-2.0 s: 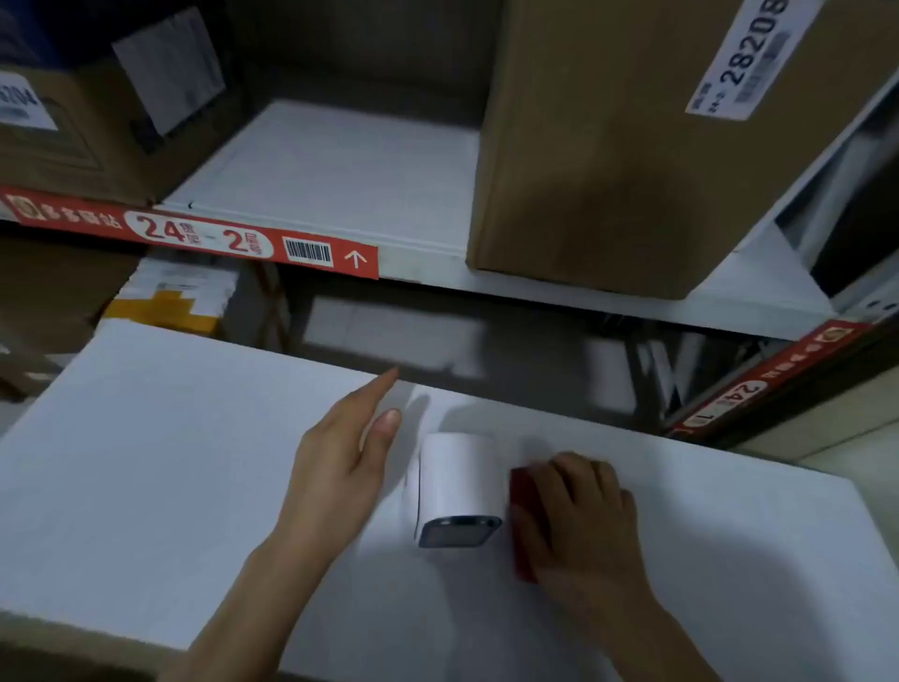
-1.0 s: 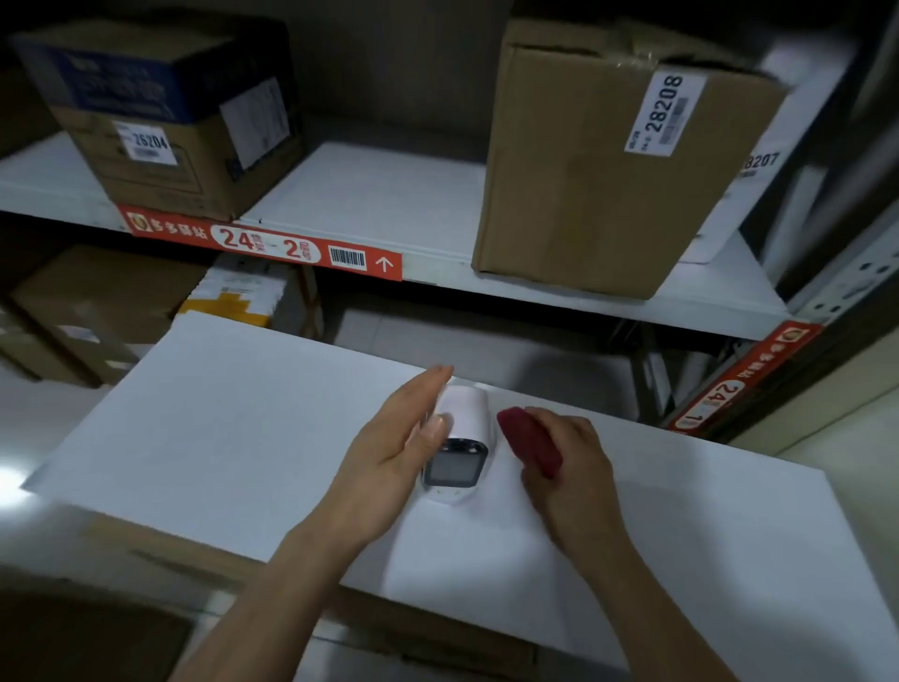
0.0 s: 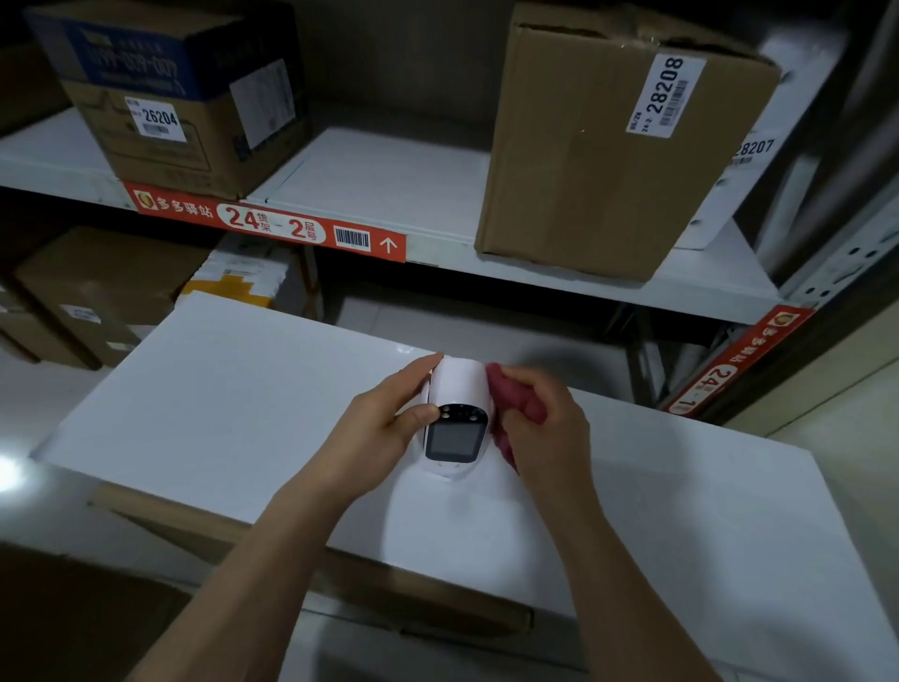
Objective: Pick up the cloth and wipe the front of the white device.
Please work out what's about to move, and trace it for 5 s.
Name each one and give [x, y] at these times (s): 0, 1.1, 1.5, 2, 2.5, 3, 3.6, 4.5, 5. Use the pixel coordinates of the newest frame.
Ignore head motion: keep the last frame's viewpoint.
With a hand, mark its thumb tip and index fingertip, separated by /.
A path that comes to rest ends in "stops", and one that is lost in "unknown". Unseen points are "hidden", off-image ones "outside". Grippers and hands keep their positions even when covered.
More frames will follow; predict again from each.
white camera device with screen: [457, 415] [454, 418] [451, 419] [454, 418] [492, 423] [509, 427] [483, 415] [444, 434] [434, 442]
pink-red cloth: [514, 405] [487, 404] [473, 409] [464, 377] [507, 387] [529, 405] [544, 399] [495, 433] [518, 452]
left hand: [427, 404]/[438, 354] [433, 412]/[444, 360] [434, 410]/[450, 363] [437, 435]/[444, 361] [492, 445]/[487, 377] [526, 454]/[514, 398] [475, 443]/[472, 383] [469, 404]/[452, 373] [415, 418]/[410, 408]
right hand: [508, 417]/[492, 373] [489, 404]/[467, 394] [480, 407]/[454, 403] [484, 392]/[448, 367] [532, 399]/[497, 385] [535, 412]/[514, 408] [542, 399]/[511, 374] [469, 443]/[450, 400] [507, 443]/[507, 446]

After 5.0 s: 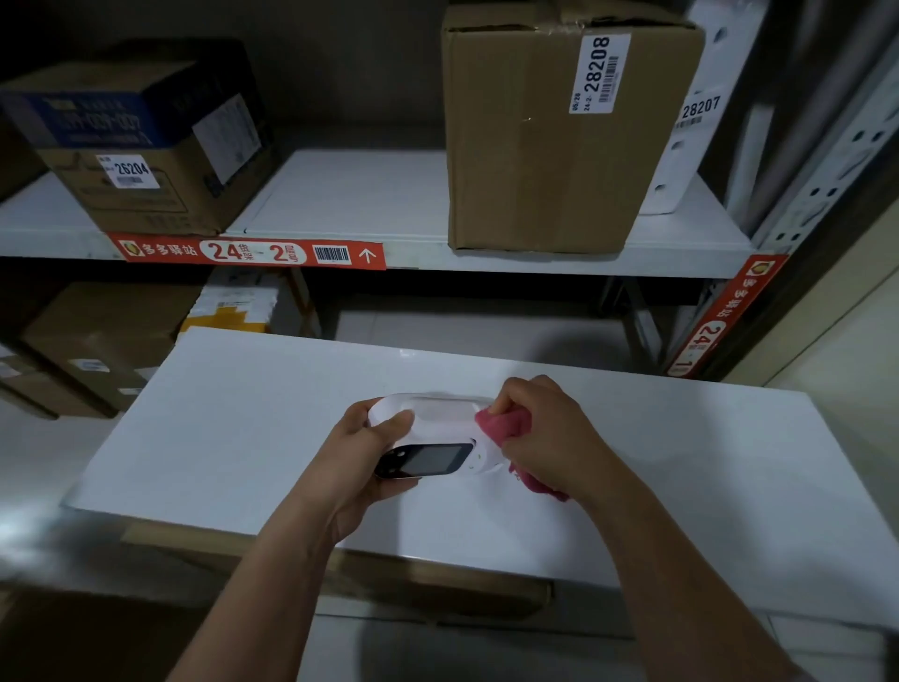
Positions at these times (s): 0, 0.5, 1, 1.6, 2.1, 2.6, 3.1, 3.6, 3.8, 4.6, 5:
white camera device with screen: [435, 436] [440, 432] [444, 431] [454, 430] [454, 436] [458, 433] [450, 430] [453, 429] [447, 430] [451, 428] [456, 428]
pink-red cloth: [511, 433] [504, 440] [512, 426] [524, 417] [507, 404] [519, 412] [500, 425] [519, 436] [493, 435] [485, 415] [495, 413]
left hand: [410, 416]/[406, 407] [418, 417]/[415, 409] [424, 418]/[417, 410] [432, 428]/[424, 394] [436, 444]/[418, 398] [436, 433]/[418, 397] [438, 420]/[423, 407] [436, 415]/[425, 418] [434, 414]/[423, 420] [447, 415]/[428, 405] [444, 431]/[430, 404]
right hand: [501, 426]/[500, 429] [495, 434]/[498, 430] [512, 421]/[507, 425] [526, 416]/[504, 414] [526, 413]/[489, 401] [529, 419]/[502, 416] [505, 429]/[488, 428] [512, 430]/[505, 436] [498, 441]/[483, 441] [503, 421]/[463, 411] [512, 416]/[478, 410]

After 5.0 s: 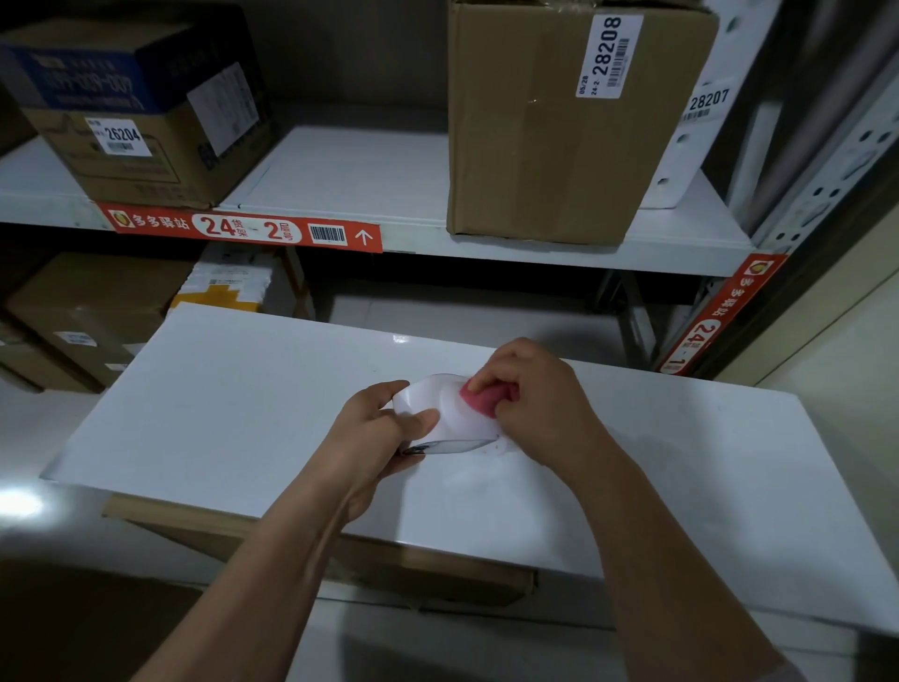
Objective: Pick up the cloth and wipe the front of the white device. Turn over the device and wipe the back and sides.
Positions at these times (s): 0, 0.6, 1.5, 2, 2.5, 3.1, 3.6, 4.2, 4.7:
white camera device with screen: [447, 413] [457, 417] [455, 420] [442, 413] [443, 402] [473, 422] [476, 428] [462, 413] [444, 408]
pink-red cloth: [486, 399] [496, 389] [469, 389] [458, 385] [472, 395] [542, 423] [534, 430] [539, 436] [522, 442]
left hand: [434, 416]/[421, 389] [439, 427]/[442, 408] [444, 422]/[445, 405] [450, 433]/[436, 381] [448, 416]/[435, 385] [437, 420]/[446, 395] [441, 417]/[458, 400] [415, 393]/[444, 395] [398, 391]/[437, 408]
right hand: [504, 404]/[469, 396] [513, 389]/[476, 390] [488, 387]/[453, 396] [484, 399]/[440, 388] [483, 399]/[448, 387] [532, 389]/[523, 400] [527, 426]/[497, 427] [533, 409]/[513, 389] [520, 414]/[501, 391]

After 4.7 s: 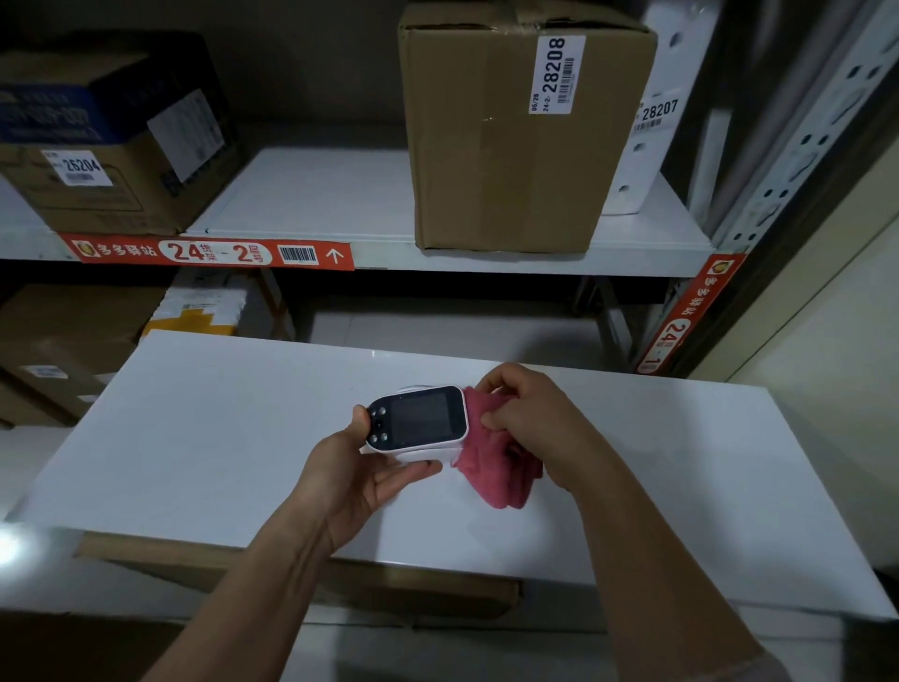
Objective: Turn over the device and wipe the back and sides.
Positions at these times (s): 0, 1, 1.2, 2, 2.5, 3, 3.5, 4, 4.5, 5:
white camera device with screen: [419, 423] [435, 404] [444, 400] [440, 417] [442, 446] [439, 462] [433, 435] [427, 440] [443, 446] [444, 448]
pink-red cloth: [496, 453] [491, 457] [495, 458] [519, 444] [491, 425] [480, 419] [521, 470] [507, 457] [505, 421] [494, 408]
left hand: [371, 409]/[411, 424] [382, 383]/[408, 416] [399, 382]/[426, 414] [399, 402]/[406, 417] [409, 432]/[419, 413] [410, 456]/[423, 417] [400, 451]/[408, 388] [428, 436]/[386, 398] [435, 478]/[404, 410] [431, 494]/[411, 414]
right hand: [493, 425]/[473, 403] [504, 433]/[494, 411] [502, 428]/[500, 411] [520, 409]/[495, 395] [488, 412]/[456, 410] [486, 425]/[441, 413] [514, 417]/[468, 411] [508, 427]/[486, 396] [502, 411]/[482, 412] [504, 409]/[482, 406]

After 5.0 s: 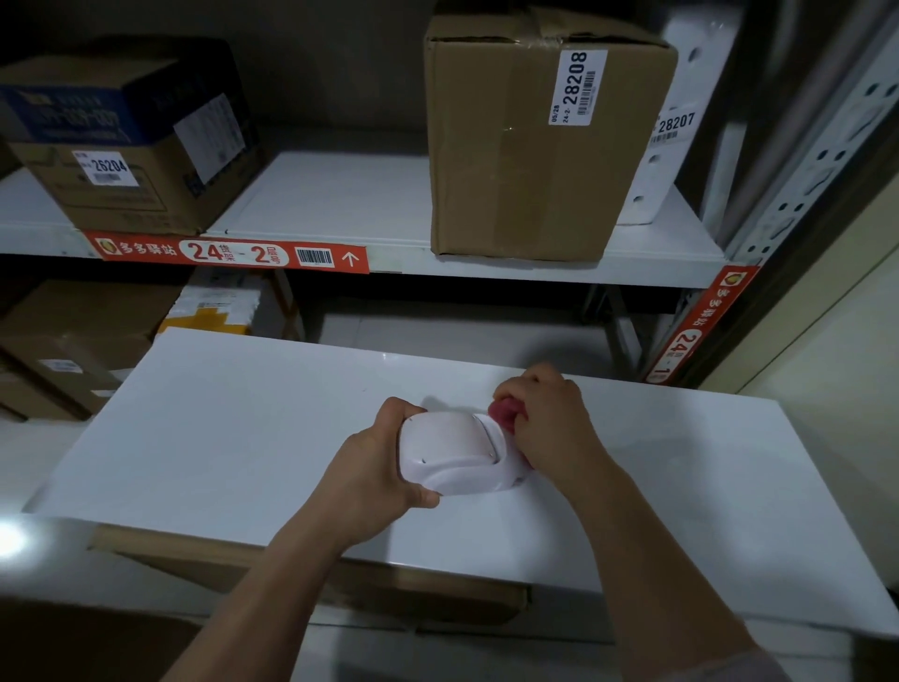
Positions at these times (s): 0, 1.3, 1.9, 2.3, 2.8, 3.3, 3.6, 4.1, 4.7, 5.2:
white camera device with screen: [458, 451] [453, 458] [459, 452] [463, 455] [456, 442] [451, 415] [459, 415] stops
pink-red cloth: [507, 413] [499, 411] [518, 432] [499, 407] [533, 451] [500, 465] [535, 450] [528, 454] [527, 417] [523, 420]
left hand: [444, 496]/[426, 416] [434, 506]/[422, 415] [450, 487]/[427, 414] [451, 499]/[431, 418] [439, 467]/[430, 403] [446, 437]/[430, 379] [456, 436]/[435, 379] [458, 442]/[437, 385] [448, 443]/[445, 382] [443, 442]/[436, 377]
right hand: [517, 414]/[495, 411] [516, 421]/[488, 391] [527, 441]/[500, 431] [507, 418]/[483, 410] [514, 422]/[514, 425] [503, 445]/[498, 420] [532, 439]/[535, 414] [534, 443]/[531, 423] [523, 399]/[504, 383] [522, 399]/[496, 385]

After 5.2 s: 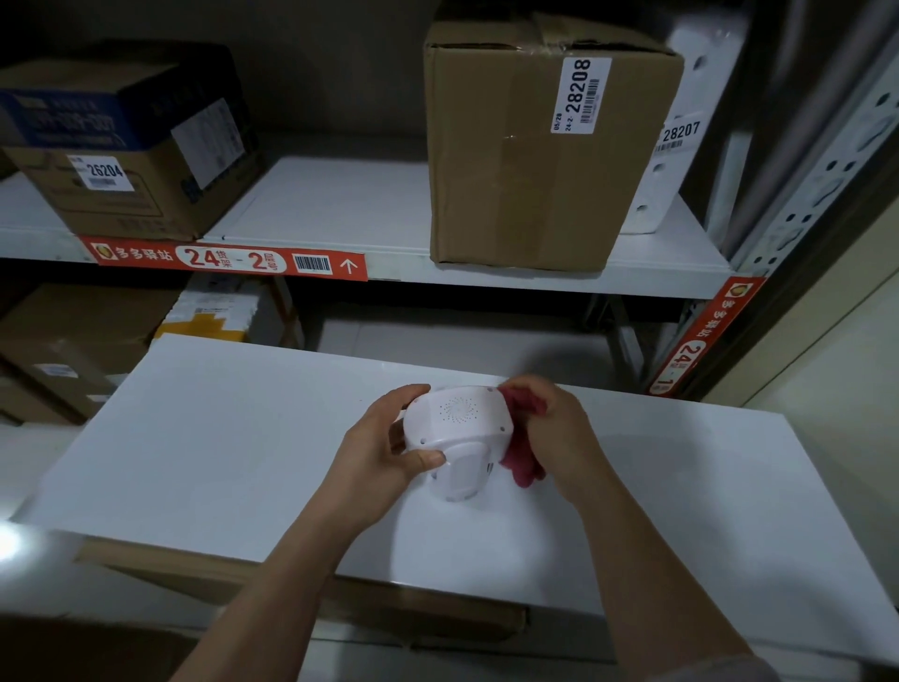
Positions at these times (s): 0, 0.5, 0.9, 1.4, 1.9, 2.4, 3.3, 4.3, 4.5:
white camera device with screen: [458, 437] [455, 441] [454, 443] [450, 444] [445, 445] [441, 448] [447, 444] [459, 443] [469, 438]
pink-red cloth: [523, 436] [491, 385] [503, 409] [486, 391] [462, 389] [439, 392] [524, 453] [502, 466] [499, 474]
left hand: [440, 458]/[434, 390] [429, 459]/[434, 388] [432, 465]/[431, 403] [434, 464]/[434, 395] [439, 466]/[431, 406] [445, 469]/[436, 400] [448, 465]/[428, 400] [486, 446]/[448, 384] [495, 444]/[460, 376]
right hand: [522, 413]/[495, 399] [517, 393]/[472, 379] [522, 412]/[479, 403] [500, 405]/[473, 382] [470, 394]/[463, 382] [430, 395]/[432, 391] [510, 434]/[521, 417] [492, 426]/[502, 425] [491, 453]/[500, 440]

